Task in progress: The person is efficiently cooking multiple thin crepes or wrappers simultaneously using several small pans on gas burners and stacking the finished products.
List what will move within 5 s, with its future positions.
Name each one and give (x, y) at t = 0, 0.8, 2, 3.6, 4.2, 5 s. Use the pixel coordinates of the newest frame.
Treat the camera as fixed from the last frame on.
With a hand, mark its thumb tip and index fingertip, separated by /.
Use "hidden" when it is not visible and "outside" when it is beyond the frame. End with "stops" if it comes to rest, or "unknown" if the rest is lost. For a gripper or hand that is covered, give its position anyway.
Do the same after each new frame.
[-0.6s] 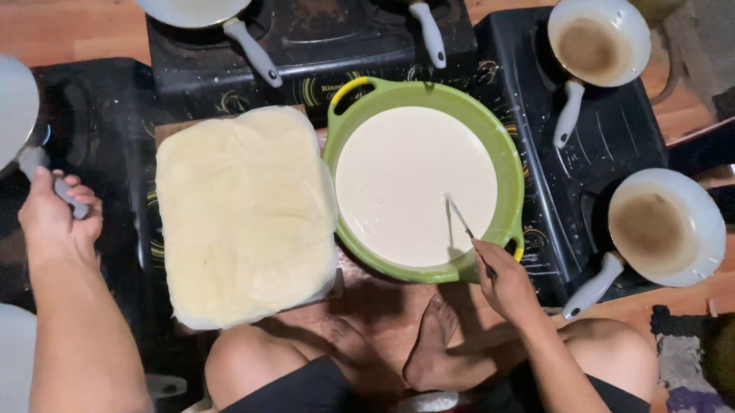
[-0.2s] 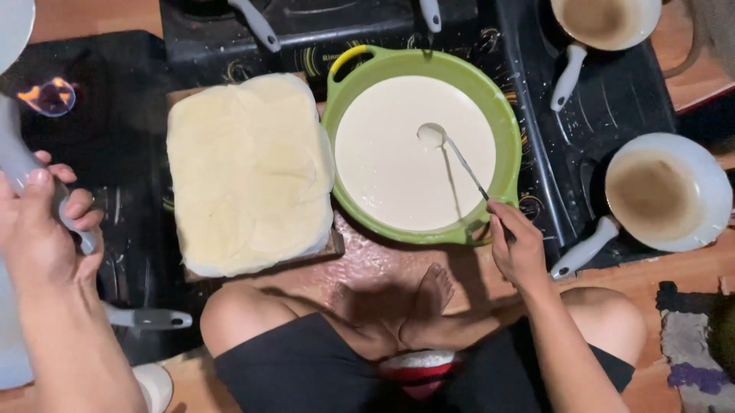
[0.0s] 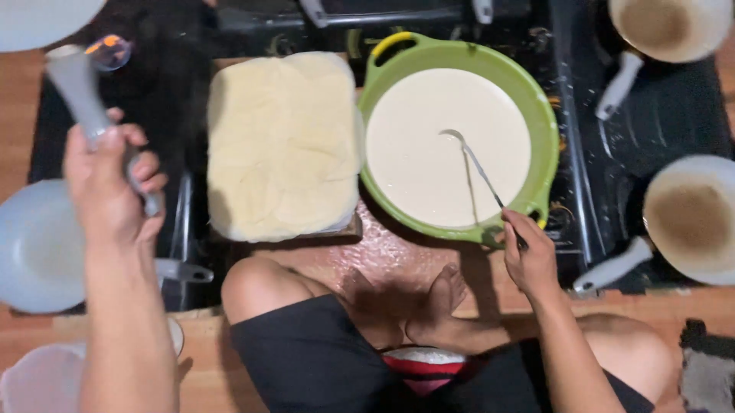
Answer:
long-handled metal ladle: (481, 174) (502, 198) (664, 188) hidden (539, 168) (468, 142)
grey frying pan: (44, 21) (343, 125) (492, 122) (492, 150) (77, 25) (91, 57)
left hand: (111, 131)/(105, 114) (346, 272)/(337, 259) (443, 268)/(437, 241) (396, 351)/(408, 317) (131, 88)/(131, 87) (99, 182)/(62, 180)
right hand: (507, 226)/(505, 211) (558, 214)/(541, 212) outside unknown

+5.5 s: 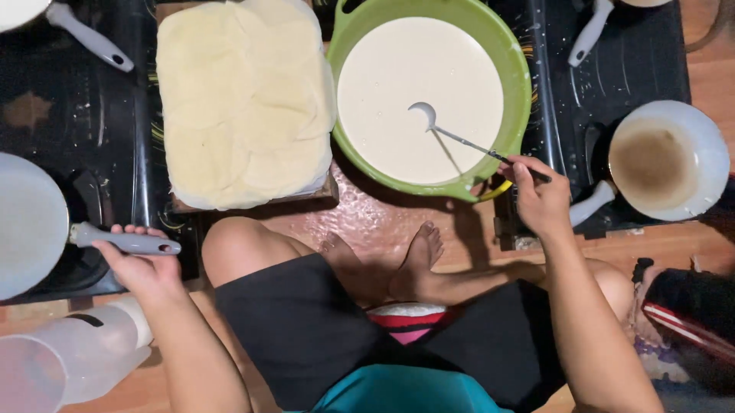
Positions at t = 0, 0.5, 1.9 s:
long-handled metal ladle: (465, 141) (467, 146) (623, 119)
grey frying pan: (25, 225) (9, 272) (484, 78)
left hand: (91, 245)/(114, 231) (66, 261)/(41, 243) (437, 239)/(443, 210)
right hand: (518, 168)/(509, 163) (520, 160)/(509, 159) (728, 286)/(734, 255)

